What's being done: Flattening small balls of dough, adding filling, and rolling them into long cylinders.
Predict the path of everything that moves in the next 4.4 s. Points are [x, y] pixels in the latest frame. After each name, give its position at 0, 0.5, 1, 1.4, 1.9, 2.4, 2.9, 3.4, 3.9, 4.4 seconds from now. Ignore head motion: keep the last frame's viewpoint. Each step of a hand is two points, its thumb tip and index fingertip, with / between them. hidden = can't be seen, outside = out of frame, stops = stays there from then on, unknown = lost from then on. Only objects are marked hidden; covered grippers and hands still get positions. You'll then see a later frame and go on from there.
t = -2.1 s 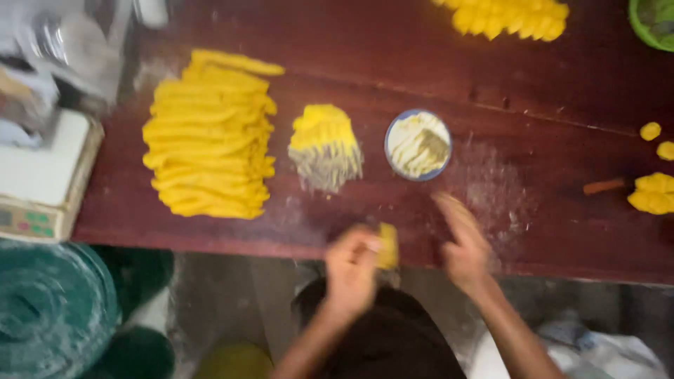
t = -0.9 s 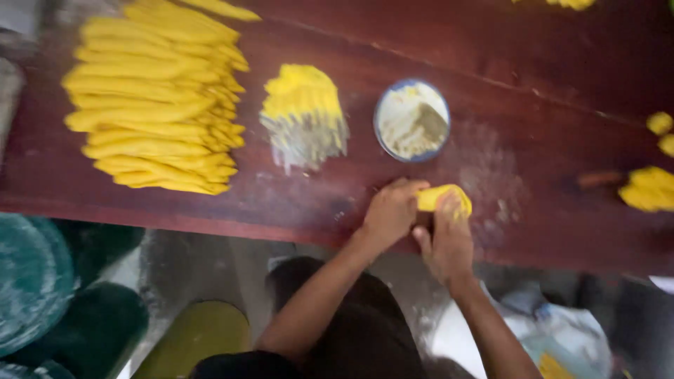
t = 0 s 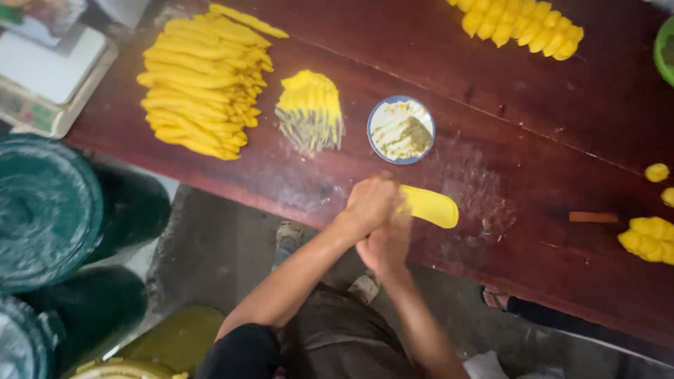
yellow dough piece: [423, 205] [390, 191] [409, 210] [402, 209] [417, 210] [417, 210] [417, 210] [417, 210] [417, 210] [394, 208]
left hand: [397, 198]/[399, 195] [304, 204]/[319, 194] [341, 242]/[355, 227] [273, 225]/[281, 215] [230, 200]/[234, 186] [236, 203]/[242, 191] [328, 167]/[347, 168] [316, 173]/[317, 163] [356, 228]/[338, 202] [355, 213]/[356, 192]
right hand: [362, 224]/[380, 200] [380, 217]/[416, 188] [340, 227]/[361, 192] [358, 232]/[375, 202] [359, 174]/[367, 158] [362, 150]/[376, 140] [365, 190]/[361, 179] [393, 217]/[390, 207] [421, 236]/[429, 214] [412, 245]/[422, 235]

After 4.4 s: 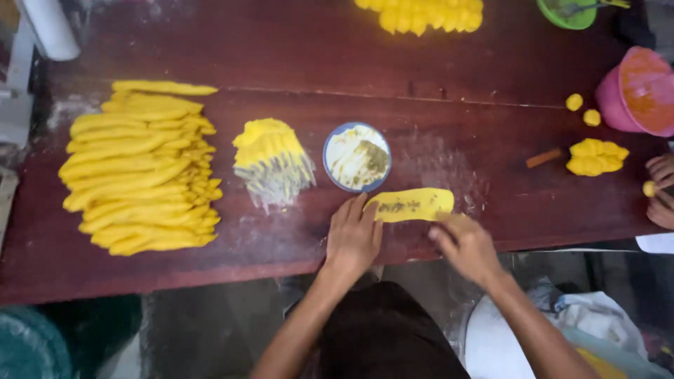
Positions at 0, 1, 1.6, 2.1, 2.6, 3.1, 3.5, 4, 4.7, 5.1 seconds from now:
yellow dough piece: [409, 205] [439, 207] [428, 218] [419, 210] [420, 196] [413, 195] [434, 211] [209, 75] [206, 59] [206, 59]
left hand: [382, 220]/[377, 200] [423, 213]/[422, 187] [438, 211]/[434, 175] [428, 220]/[432, 182] [431, 195]/[434, 156] [433, 215]/[423, 178] [417, 226]/[417, 195] [158, 106]/[127, 56] [343, 77]/[339, 67] outside
right hand: [434, 235]/[438, 223] [457, 218]/[467, 196] [434, 210]/[440, 172] [424, 219]/[429, 180] [430, 195]/[437, 153] [429, 204]/[440, 170] [442, 213]/[441, 202] [232, 93]/[216, 72] [467, 147]/[465, 138] [498, 146]/[502, 135]

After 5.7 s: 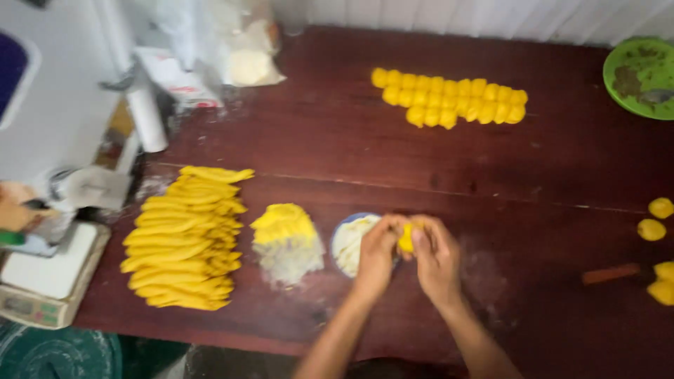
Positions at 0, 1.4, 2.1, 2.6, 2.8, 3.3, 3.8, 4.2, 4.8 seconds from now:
yellow dough piece: [408, 237] outside [232, 372] outside [473, 378] [444, 307] [470, 314] [455, 315] [429, 297]
left hand: [397, 230]/[408, 225] [241, 366]/outside [224, 351]/[230, 373] [373, 377]/outside [459, 353]/[461, 360] [430, 306]/[436, 282] [443, 313]/[455, 302] [423, 306]/[432, 298] [382, 296]/[385, 281]
right hand: [412, 231]/[408, 220] [302, 276]/[298, 233] [292, 274]/[287, 231] [477, 378]/[443, 331] outside/[540, 354] [433, 340]/[452, 310] [456, 330]/[480, 308] [433, 330]/[462, 302] [423, 337]/[437, 296]

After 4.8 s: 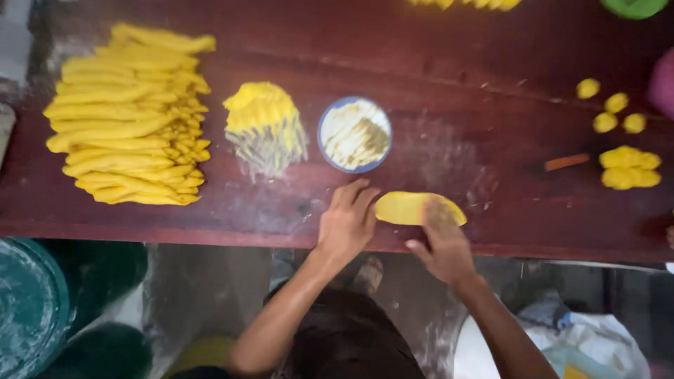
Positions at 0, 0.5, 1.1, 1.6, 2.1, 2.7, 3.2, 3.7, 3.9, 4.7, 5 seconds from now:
yellow dough piece: [417, 208] [445, 219] [418, 215] [418, 215] [418, 215] [418, 215] [418, 215] [423, 210] [424, 218] [430, 221] [420, 215]
left hand: [376, 205]/[380, 191] [353, 257]/[354, 245] [227, 250]/[228, 239] [228, 245]/[229, 234] [299, 267]/[300, 255] [309, 255]/[310, 244] [336, 229]/[339, 218] [390, 196]/[390, 190] [387, 196]/[386, 192] [419, 207]/[420, 165] [407, 226]/[411, 199]
right hand: [408, 246]/[424, 208] [432, 252]/[456, 220] [361, 176]/[369, 148] [344, 174]/[338, 167] [416, 199]/[416, 191] [419, 238]/[423, 212] [413, 257]/[430, 224] [440, 200]/[446, 190] [449, 205]/[456, 200] [423, 207]/[445, 162] [419, 236]/[426, 210]

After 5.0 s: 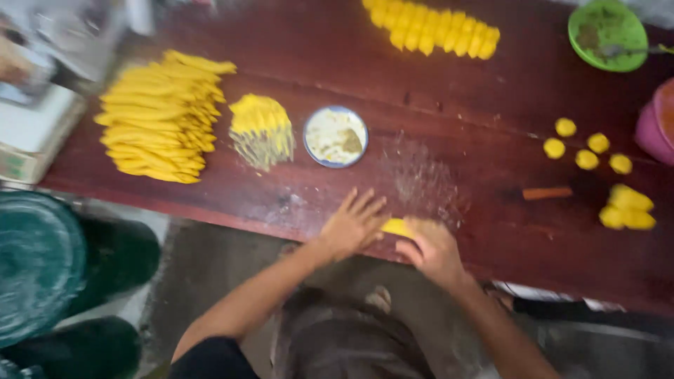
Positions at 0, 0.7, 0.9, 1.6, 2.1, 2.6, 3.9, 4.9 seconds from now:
yellow dough piece: [395, 226] [381, 219] [387, 217] [366, 195] [210, 67] [199, 51] stops
yellow dough piece: [370, 2] [370, 2] [370, 2] [370, 2] [370, 2] [370, 2] [280, 143] [252, 248]
left hand: [383, 237]/[390, 212] [377, 219]/[381, 182] [375, 229]/[376, 198] [336, 200]/[338, 195] [63, 133]/[35, 105] [188, 128]/[182, 117] [269, 137]/[279, 152] [250, 245]/[244, 237]
right hand: [394, 249]/[402, 223] [381, 224]/[393, 187] [386, 241]/[394, 208] [385, 201]/[384, 186] [217, 73]/[209, 62] [412, 118]/[424, 104] [267, 141]/[276, 138] [311, 190]/[310, 172]

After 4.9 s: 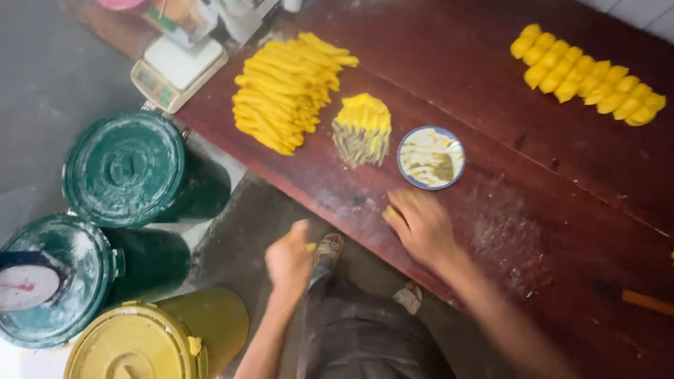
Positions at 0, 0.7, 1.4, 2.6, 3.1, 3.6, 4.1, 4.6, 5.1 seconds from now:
yellow dough piece: [311, 247] [206, 252] [480, 264] [495, 248] [477, 230] [484, 242] [494, 249] [464, 239] [458, 232]
left hand: [310, 245]/[307, 235] [211, 245]/[227, 265] [463, 258]/[463, 256] [454, 240]/[467, 233] [451, 235]/[455, 228] [455, 235]/[460, 234] [434, 220]/[437, 210] [352, 214]/[358, 209] [293, 176]/[297, 167]
right hand: [385, 214]/[389, 197] [339, 167]/[341, 136] [515, 301]/[514, 278] [432, 261]/[473, 251] [412, 255]/[449, 232] [426, 262]/[458, 241] [431, 263]/[459, 235] [504, 253]/[496, 256] [410, 225]/[428, 211]

